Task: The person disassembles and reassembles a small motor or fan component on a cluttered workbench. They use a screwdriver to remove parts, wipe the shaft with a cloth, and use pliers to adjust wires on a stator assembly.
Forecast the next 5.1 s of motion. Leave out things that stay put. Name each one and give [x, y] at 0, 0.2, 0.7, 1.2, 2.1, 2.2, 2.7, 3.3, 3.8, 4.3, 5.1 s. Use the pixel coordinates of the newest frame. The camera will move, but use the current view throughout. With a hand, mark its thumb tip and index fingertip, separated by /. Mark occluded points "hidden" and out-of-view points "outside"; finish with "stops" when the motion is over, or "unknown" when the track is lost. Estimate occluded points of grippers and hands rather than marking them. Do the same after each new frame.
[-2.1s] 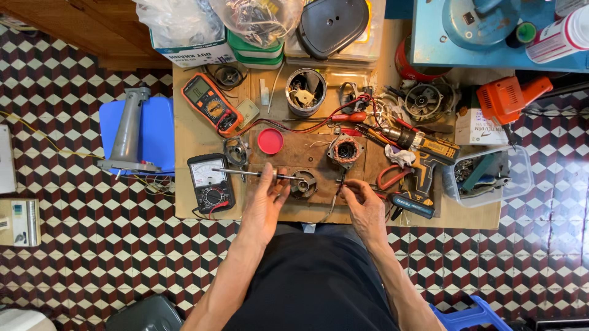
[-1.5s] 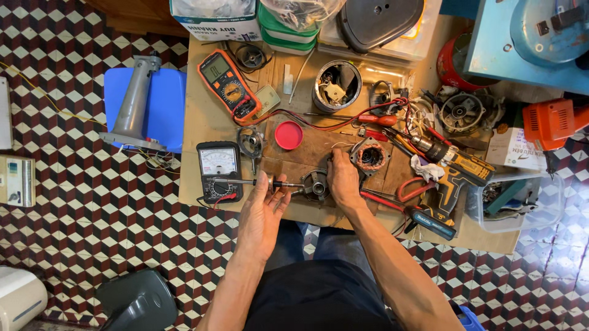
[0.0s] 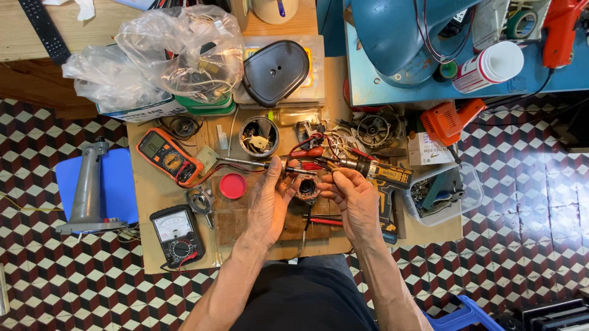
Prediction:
metal motor rotor with long shaft: [276, 167] [286, 157] [300, 142] [300, 140] [298, 141] [297, 141] [297, 143] [298, 143] [294, 142] [297, 144] [307, 154]
left hand: [274, 163]/[288, 163] [282, 152]/[295, 151] [301, 136]/[309, 139] [303, 131]/[310, 135] [298, 137]/[305, 140] [297, 137]/[305, 140] [297, 139]/[307, 143] [303, 140]/[311, 142] [296, 139]/[300, 138] [299, 142]/[304, 143] [328, 161]/[313, 142]
right hand: [341, 174]/[336, 170] [347, 167]/[342, 162] [360, 157]/[357, 152] [359, 153]/[355, 144] [353, 155]/[348, 149] [358, 153]/[351, 151] [349, 154]/[342, 148] [332, 155]/[324, 152] [343, 156]/[341, 151] [350, 152]/[341, 150] [345, 157]/[337, 157]

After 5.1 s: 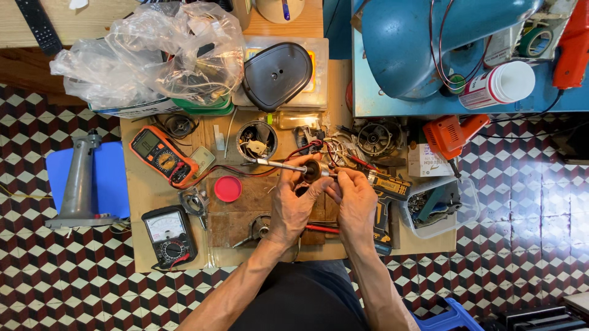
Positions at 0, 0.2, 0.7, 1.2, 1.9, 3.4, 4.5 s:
metal motor rotor with long shaft: [306, 169] [309, 182] [310, 182] [307, 183] [308, 183] [309, 186] [306, 181]
left hand: [327, 182]/[312, 158] [333, 190]/[314, 163] [329, 191]/[313, 173] [315, 182]/[317, 169] [313, 182]/[324, 176] [310, 183]/[325, 188] [312, 183]/[318, 180]
right hand: [346, 173]/[337, 171] [346, 169]/[338, 168] [350, 173]/[346, 162] [353, 178]/[346, 167] [366, 180]/[362, 169] [360, 181]/[358, 171] [350, 195]/[350, 179]

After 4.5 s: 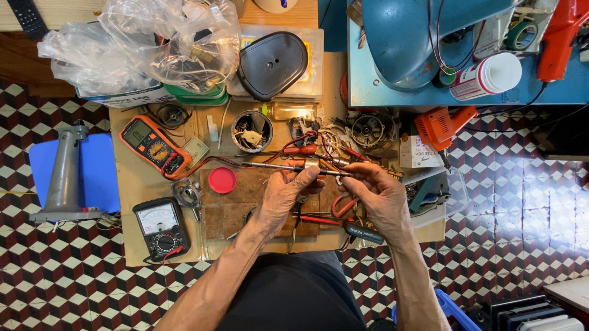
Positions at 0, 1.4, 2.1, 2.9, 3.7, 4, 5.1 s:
left hand: [312, 171]/[316, 168] [316, 177]/[319, 171] [317, 181]/[316, 166] [309, 180]/[309, 164] [310, 184]/[308, 161] [312, 184]/[309, 159] [309, 168]/[314, 163]
right hand: [348, 183]/[348, 168] [343, 189]/[347, 175] [344, 187]/[343, 178] [341, 185]/[342, 173] [340, 189]/[348, 180] [341, 186]/[342, 172] [337, 181]/[341, 168]

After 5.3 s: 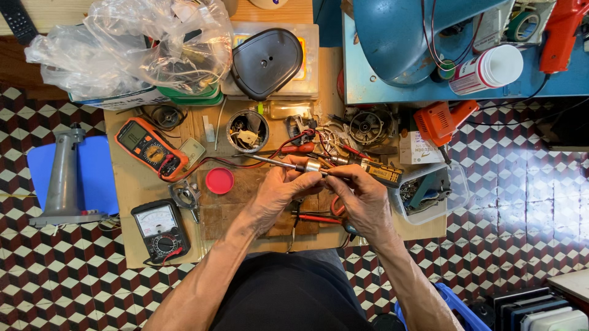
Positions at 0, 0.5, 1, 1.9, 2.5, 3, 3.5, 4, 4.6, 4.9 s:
metal motor rotor with long shaft: [305, 168] [302, 166] [299, 168] [299, 176] [291, 188] [277, 218] [264, 213] [264, 209] [287, 230] [323, 244]
crumpled white cloth: hidden hidden hidden hidden hidden [325, 197] [349, 190] [342, 194] [327, 229] [350, 236]
left hand: [313, 177]/[314, 163] [306, 169]/[311, 162] [304, 172]/[306, 165] [306, 175]/[316, 178] [297, 188]/[310, 188] [283, 222]/[288, 211] [261, 210]/[276, 210] [262, 208]/[275, 206] [300, 234]/[308, 227] [330, 242]/[334, 231]
right hand: [331, 183]/[332, 174] [356, 179]/[356, 160] [375, 161]/[345, 155] [364, 171]/[360, 147] [342, 186]/[355, 159] [318, 214]/[332, 192] [353, 204]/[360, 191] [351, 194]/[355, 190] [342, 244]/[333, 230] [357, 257]/[356, 245]

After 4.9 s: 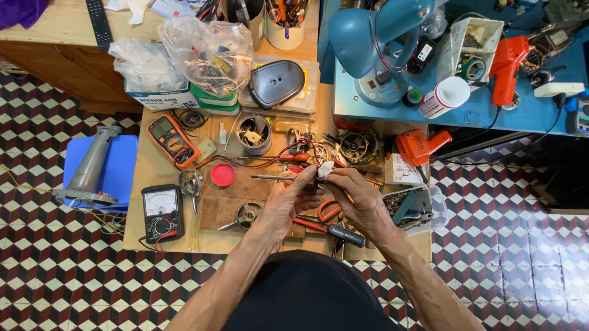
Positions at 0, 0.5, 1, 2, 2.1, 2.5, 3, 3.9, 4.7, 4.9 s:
metal motor rotor with long shaft: [304, 178] [316, 169] [310, 165] [334, 174] [343, 177] [380, 182] [381, 179] [359, 172] [331, 181] [316, 171]
crumpled white cloth: [325, 171] [334, 187] [335, 187] [351, 208] [353, 211] [376, 212] [377, 211] [357, 202] [344, 197] [331, 187]
left hand: [308, 171]/[315, 177] [321, 175]/[324, 164] [312, 169]/[319, 163] [336, 177]/[337, 172] [343, 184]/[346, 173] [370, 191]/[376, 177] [368, 187]/[375, 168] [351, 171]/[355, 163] [330, 187]/[339, 171] [314, 178]/[326, 158]
right hand: [330, 190]/[329, 177] [347, 172]/[338, 172] [346, 186]/[343, 178] [355, 191]/[353, 183] [362, 197]/[361, 192] [393, 204]/[390, 199] [396, 206]/[398, 201] [373, 195]/[363, 188] [345, 201]/[342, 190] [333, 186]/[327, 175]

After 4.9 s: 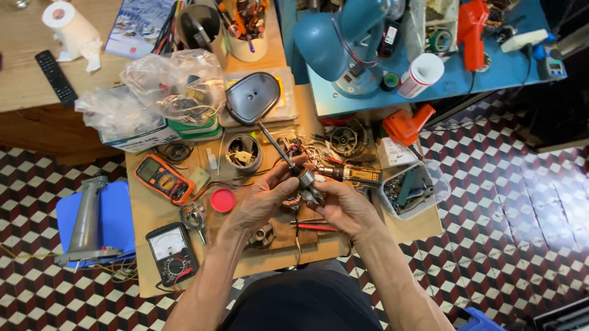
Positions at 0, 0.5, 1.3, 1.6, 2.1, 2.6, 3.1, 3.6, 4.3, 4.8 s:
metal motor rotor with long shaft: [298, 172] [281, 142] [266, 135] [268, 135] [274, 137] [276, 135] [276, 138] [279, 134] [278, 123] [281, 122]
crumpled white cloth: [317, 184] [302, 159] [303, 141] [302, 143] [299, 146] [305, 149] [304, 153] [307, 148] [301, 144] [303, 142]
left hand: [295, 181]/[304, 158] [275, 143]/[282, 138] [262, 131]/[270, 130] [264, 130]/[273, 138] [268, 136]/[277, 138] [270, 136]/[280, 127] [271, 142]/[280, 125] [274, 138]/[284, 133] [269, 127]/[280, 111] [273, 126]/[282, 117]
right hand: [318, 183]/[311, 173] [304, 142]/[298, 147] [307, 134]/[300, 134] [295, 145]/[294, 137] [298, 147]/[296, 139] [298, 145]/[299, 141] [300, 145]/[300, 144] [304, 143]/[305, 141] [304, 135]/[305, 134] [306, 135]/[305, 134]

